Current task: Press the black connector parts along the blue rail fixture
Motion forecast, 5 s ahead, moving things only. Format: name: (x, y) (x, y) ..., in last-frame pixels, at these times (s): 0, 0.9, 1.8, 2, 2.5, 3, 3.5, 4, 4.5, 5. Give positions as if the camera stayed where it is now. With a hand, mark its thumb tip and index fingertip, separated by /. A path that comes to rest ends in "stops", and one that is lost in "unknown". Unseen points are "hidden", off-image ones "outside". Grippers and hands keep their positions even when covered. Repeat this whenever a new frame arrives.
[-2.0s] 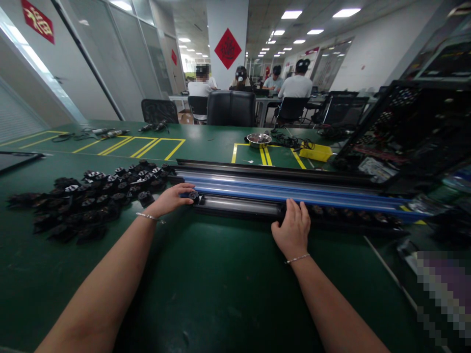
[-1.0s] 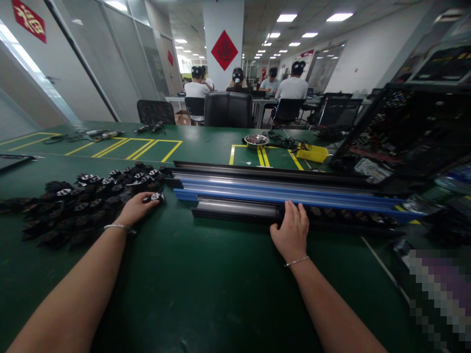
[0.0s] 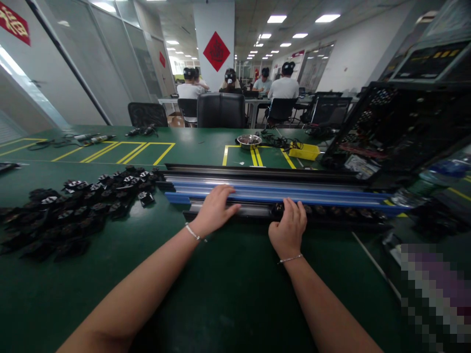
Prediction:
black connector with white-marked face: (277, 209) (280, 210) (266, 207) (265, 207) (262, 207) (256, 206) (252, 206) (248, 205) (245, 206) (240, 205)
left hand: (237, 204)/(235, 192) (279, 214)/(273, 205) (270, 213)/(268, 204) (270, 213)/(266, 204) (265, 213)/(262, 204) (260, 213)/(257, 204) (256, 213)/(254, 204) (253, 212)/(251, 204) (249, 212)/(248, 203) (245, 211)/(244, 203)

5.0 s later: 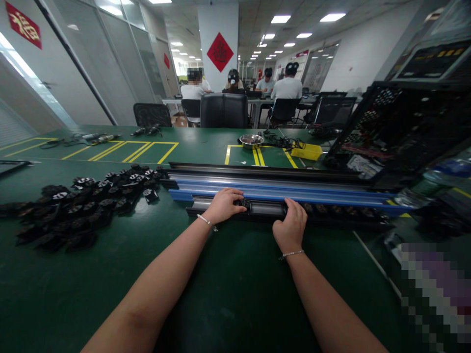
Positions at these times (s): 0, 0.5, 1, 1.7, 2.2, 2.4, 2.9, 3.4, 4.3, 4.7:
black connector with white-marked face: (241, 203) (238, 203) (235, 203) (231, 203) (229, 203) (228, 202) (226, 203) (224, 203) (217, 202) (211, 201)
left hand: (246, 209)/(245, 201) (241, 208)/(241, 200) (237, 208)/(237, 200) (232, 208)/(232, 200) (229, 208)/(230, 200) (228, 208)/(229, 200) (224, 207)/(226, 199) (222, 207)/(224, 199) (216, 207)/(217, 200) (210, 206)/(212, 199)

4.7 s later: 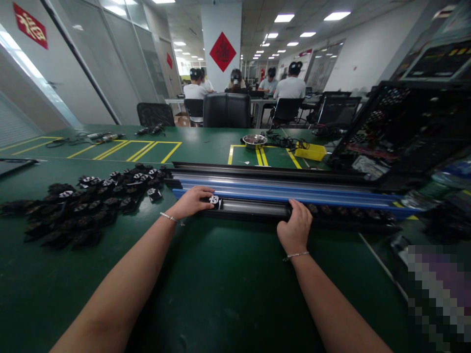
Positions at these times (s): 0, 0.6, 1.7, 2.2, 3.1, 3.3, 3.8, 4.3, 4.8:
black connector with white-marked face: (215, 201) (209, 201) (167, 195) (139, 207) (144, 207) stops
black connector with white-marked face: hidden hidden hidden (291, 210) (276, 210) (278, 209) (274, 209) (265, 206) (255, 204)
left hand: (214, 206)/(216, 199) (208, 206)/(210, 198) (168, 201)/(168, 192) (139, 210)/(137, 206) (253, 215)/(251, 198) (280, 216)/(274, 200) (276, 210)/(274, 203) (269, 210)/(266, 202) (260, 210)/(258, 201)
right hand: (287, 221)/(288, 200) (288, 221)/(289, 200) (288, 221)/(288, 201) (288, 219)/(293, 200) (279, 220)/(279, 198) (284, 219)/(286, 200) (282, 220)/(279, 206) stops

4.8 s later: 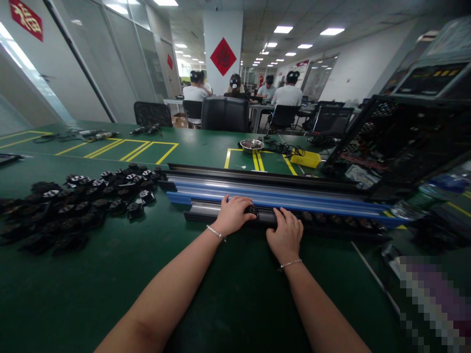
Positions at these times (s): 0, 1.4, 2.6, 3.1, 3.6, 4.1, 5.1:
black connector with white-marked face: (250, 210) (230, 208) (220, 207) (215, 206) (210, 207) (203, 205) (188, 205)
left hand: (255, 216)/(254, 207) (233, 213)/(234, 205) (221, 211)/(223, 204) (215, 211)/(218, 203) (210, 211)/(212, 203) (203, 210)/(207, 201) (188, 208)/(191, 201)

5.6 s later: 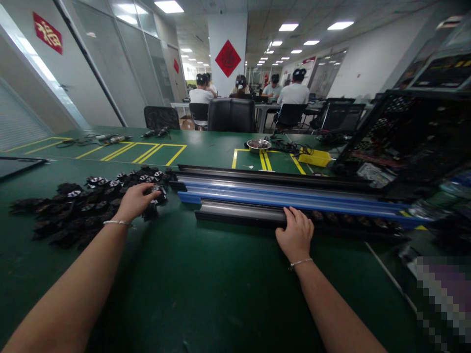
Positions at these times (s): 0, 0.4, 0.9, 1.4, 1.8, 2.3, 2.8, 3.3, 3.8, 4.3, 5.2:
black connector with white-marked face: (155, 190) (138, 196) (149, 197) stops
black connector with white-marked face: hidden hidden (317, 216) (310, 216) (302, 216) (291, 215) (279, 213) (275, 211) (268, 210) (263, 209) (249, 207)
left hand: (160, 192)/(156, 188) (148, 196)/(137, 192) (267, 212)/(266, 199) (281, 219)/(280, 206) (282, 219)/(279, 205) (284, 222)/(278, 204) (284, 221)/(279, 205) (280, 218)/(274, 207) (273, 216)/(270, 208) (268, 215)/(265, 207) (252, 213)/(251, 206)
right hand: (284, 227)/(285, 209) (284, 227)/(284, 209) (315, 221)/(318, 206) (311, 222)/(311, 207) (306, 221)/(304, 206) (300, 222)/(293, 206) (294, 223)/(286, 207) stops

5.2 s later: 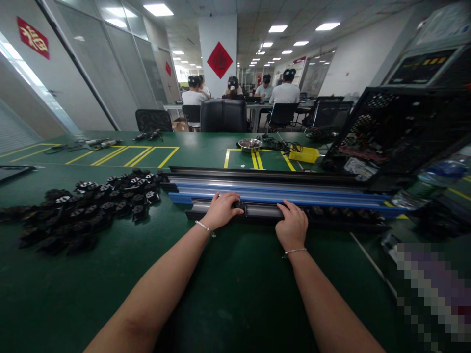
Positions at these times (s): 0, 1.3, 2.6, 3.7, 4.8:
black connector with white-marked face: (238, 205) (223, 204) (212, 204) (195, 202) (144, 185)
left hand: (241, 210)/(241, 203) (224, 209)/(223, 204) (212, 208)/(213, 202) (196, 207)/(197, 200) (151, 189)/(147, 185)

